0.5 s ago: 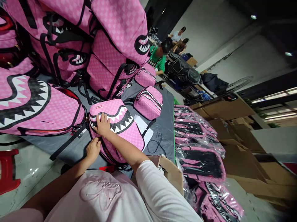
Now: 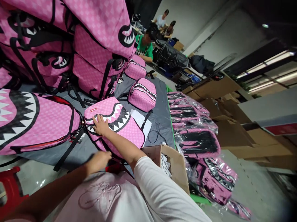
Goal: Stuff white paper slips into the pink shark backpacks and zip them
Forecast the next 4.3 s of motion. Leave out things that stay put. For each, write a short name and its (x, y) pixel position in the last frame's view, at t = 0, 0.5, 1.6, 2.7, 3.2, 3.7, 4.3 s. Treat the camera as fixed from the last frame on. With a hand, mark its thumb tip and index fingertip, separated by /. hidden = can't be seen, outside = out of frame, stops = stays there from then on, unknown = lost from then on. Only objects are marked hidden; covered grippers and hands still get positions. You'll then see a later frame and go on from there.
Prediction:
pink shark backpack: (114, 128) (114, 125) (121, 126) (125, 123) (153, 128) (133, 115) (135, 113)
left hand: (110, 156)/(111, 157) (113, 161)/(112, 165) (127, 164)/(130, 148) (137, 148)/(140, 145) (137, 121)/(137, 109) (140, 101)/(140, 94) (142, 93)/(137, 93)
right hand: (93, 126)/(93, 117) (133, 154)/(129, 155) (147, 149)/(145, 148) (155, 137)/(148, 137) (177, 121)/(172, 115) (169, 102)/(163, 103) (147, 112)/(147, 120)

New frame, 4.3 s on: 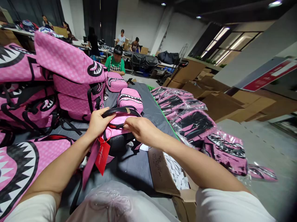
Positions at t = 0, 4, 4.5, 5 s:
pink shark backpack: (118, 129) (135, 100) stops
pink shark backpack: (28, 170) (28, 170) (28, 174) (64, 174)
left hand: (117, 113)/(116, 113) (124, 107)/(119, 100) (78, 162)/(75, 160) (106, 179)/(107, 175)

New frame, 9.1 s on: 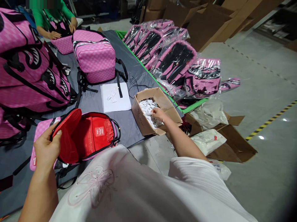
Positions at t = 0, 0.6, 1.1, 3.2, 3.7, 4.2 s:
pink shark backpack: (74, 141) (71, 141) (70, 142) (61, 125) (60, 128) (58, 131)
left hand: (61, 131)/(57, 122) (57, 131)/(56, 125) (44, 135)/(48, 128) (46, 126)/(42, 122) unknown
right hand: (151, 116)/(151, 115) (156, 104)/(157, 106) (72, 137)/(74, 131) (125, 94)/(124, 95) (123, 92)/(125, 93) (124, 86)/(123, 85)

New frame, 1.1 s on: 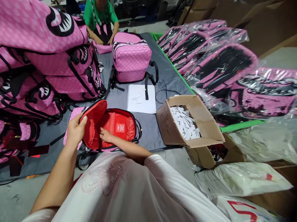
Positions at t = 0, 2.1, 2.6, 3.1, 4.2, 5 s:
pink shark backpack: (102, 129) (95, 113) (94, 115) (92, 117) (73, 122) (70, 122)
thin white paper sheet: hidden (141, 97) (141, 97) (142, 96) hidden (117, 123)
left hand: (87, 117)/(87, 113) (86, 111)/(82, 107) unknown
right hand: (100, 126)/(102, 121) (152, 97)/(151, 97) (151, 94)/(153, 95) (155, 88)/(153, 87) unknown

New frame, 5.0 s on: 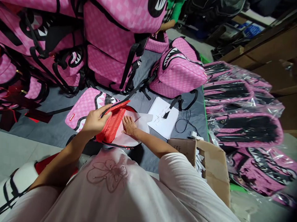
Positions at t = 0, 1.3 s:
right hand: (121, 132)/(122, 118) (113, 138)/(112, 125)

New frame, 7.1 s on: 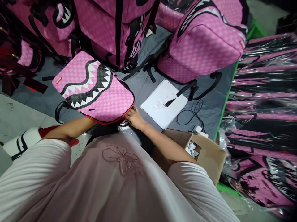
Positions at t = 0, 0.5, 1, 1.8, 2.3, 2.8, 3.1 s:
pink shark backpack: (95, 89) (95, 91) (94, 96) (93, 99) stops
right hand: (126, 118)/(123, 120) (126, 120)/(124, 119) (123, 119)/(122, 118) (120, 116)/(126, 109) (119, 118)/(126, 112) stops

